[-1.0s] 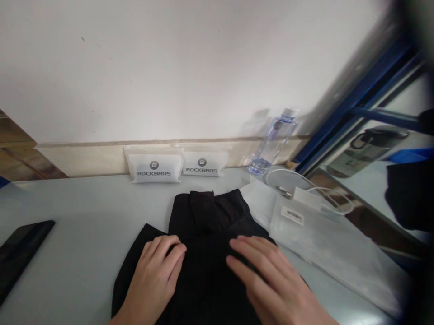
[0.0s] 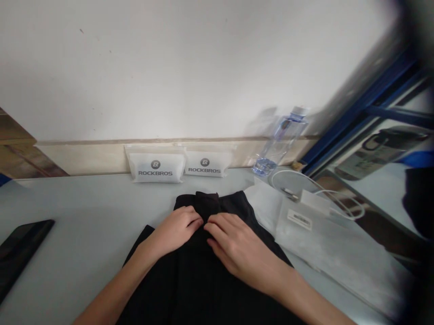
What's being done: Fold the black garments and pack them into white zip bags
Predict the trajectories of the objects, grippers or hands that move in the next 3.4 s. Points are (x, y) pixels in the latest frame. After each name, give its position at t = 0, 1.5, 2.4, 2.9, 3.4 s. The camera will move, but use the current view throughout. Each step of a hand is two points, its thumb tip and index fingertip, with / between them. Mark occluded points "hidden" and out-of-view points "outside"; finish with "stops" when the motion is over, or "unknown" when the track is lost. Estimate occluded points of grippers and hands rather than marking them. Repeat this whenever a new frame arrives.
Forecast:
black garment: (205, 217) (189, 218) (196, 254) (202, 287) (193, 245)
white zip bag with barcode label: (336, 253) (336, 253) (329, 264) (264, 318) (229, 258)
left hand: (202, 219)/(203, 227) (175, 193)/(187, 193) unknown
right hand: (211, 240)/(203, 232) (193, 240)/(193, 222) (325, 277)/(319, 275) (226, 252)/(246, 269) (208, 222)/(212, 235)

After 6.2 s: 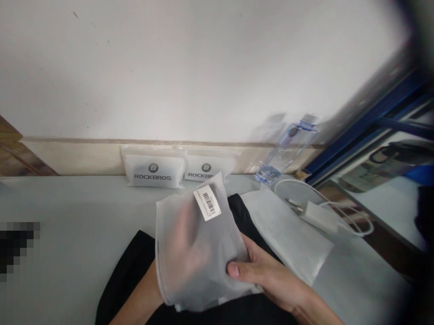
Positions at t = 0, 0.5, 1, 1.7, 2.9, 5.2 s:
white zip bag with barcode label: (203, 246) (204, 260) (225, 275) hidden (148, 175) (147, 176)

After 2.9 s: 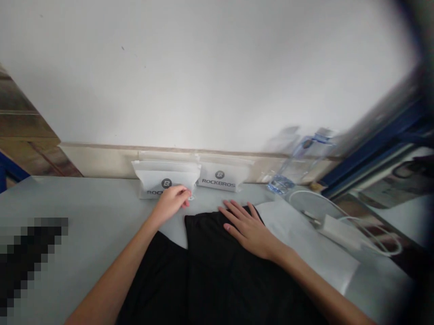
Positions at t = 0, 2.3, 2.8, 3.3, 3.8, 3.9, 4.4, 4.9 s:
black garment: (214, 275) (214, 275) (214, 275) (223, 275) (222, 273) (218, 271) (222, 279) (224, 281)
left hand: (193, 196)/(191, 199) (162, 297)/(165, 263) (148, 258)/(145, 242) (194, 221)/(192, 222) (209, 247)/(216, 228) (209, 251)/(214, 230) (206, 247)/(202, 222) (191, 221)/(192, 209)
right hand: (225, 225)/(218, 209) (249, 311)/(231, 270) (273, 280)/(257, 251) (262, 216)/(254, 206) (233, 266)/(226, 236) (225, 270)/(220, 240) (250, 245)/(247, 223) (258, 235)/(252, 212)

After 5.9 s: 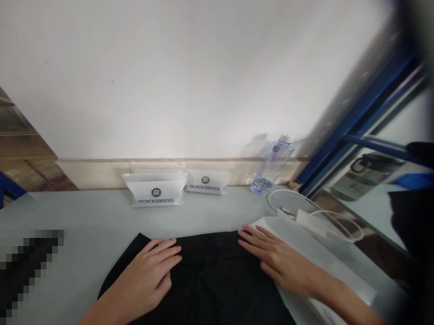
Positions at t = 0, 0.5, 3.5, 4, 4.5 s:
black garment: (207, 282) (209, 293) (213, 300) (214, 298) (225, 296)
left hand: (164, 271)/(187, 259) (207, 256)/(210, 236) unknown
right hand: (262, 258)/(237, 242) (221, 250)/(215, 229) (272, 250)/(270, 249) (281, 261)/(278, 256) (254, 271)/(243, 243)

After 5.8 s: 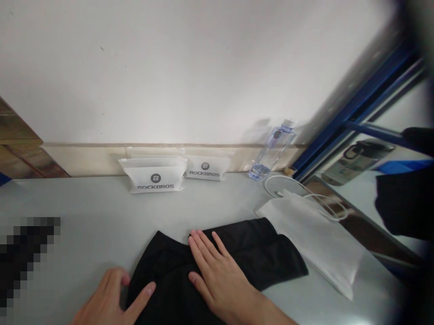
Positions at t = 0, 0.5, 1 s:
black garment: (210, 266) (196, 273) (224, 262)
right hand: (192, 276)/(186, 240) (200, 265)/(191, 241) (218, 296)/(219, 299)

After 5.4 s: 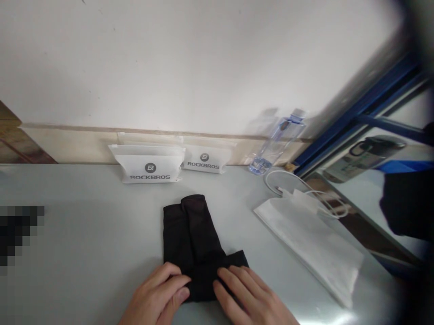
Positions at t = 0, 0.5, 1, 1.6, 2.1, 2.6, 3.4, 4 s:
black garment: (198, 255) (192, 240) (193, 229) (193, 208) (195, 241) (210, 260) (206, 259) (204, 262)
white zip bag: (313, 242) (313, 242) (313, 242) (313, 242) (313, 242) (313, 242) (233, 228) (219, 229)
left hand: (191, 288)/(193, 286) (187, 285)/(189, 268) (183, 235)/(187, 234) (187, 204)/(190, 209) (181, 220)/(180, 214) (210, 213)/(218, 243) (221, 238)/(227, 233) (217, 230)/(219, 227)
right hand: (231, 303)/(211, 284) (219, 256)/(203, 252) (210, 251)/(199, 247) (195, 216)/(190, 211) (192, 227)/(188, 232) (249, 251)/(248, 264) (218, 242)/(223, 255) (205, 275)/(222, 300)

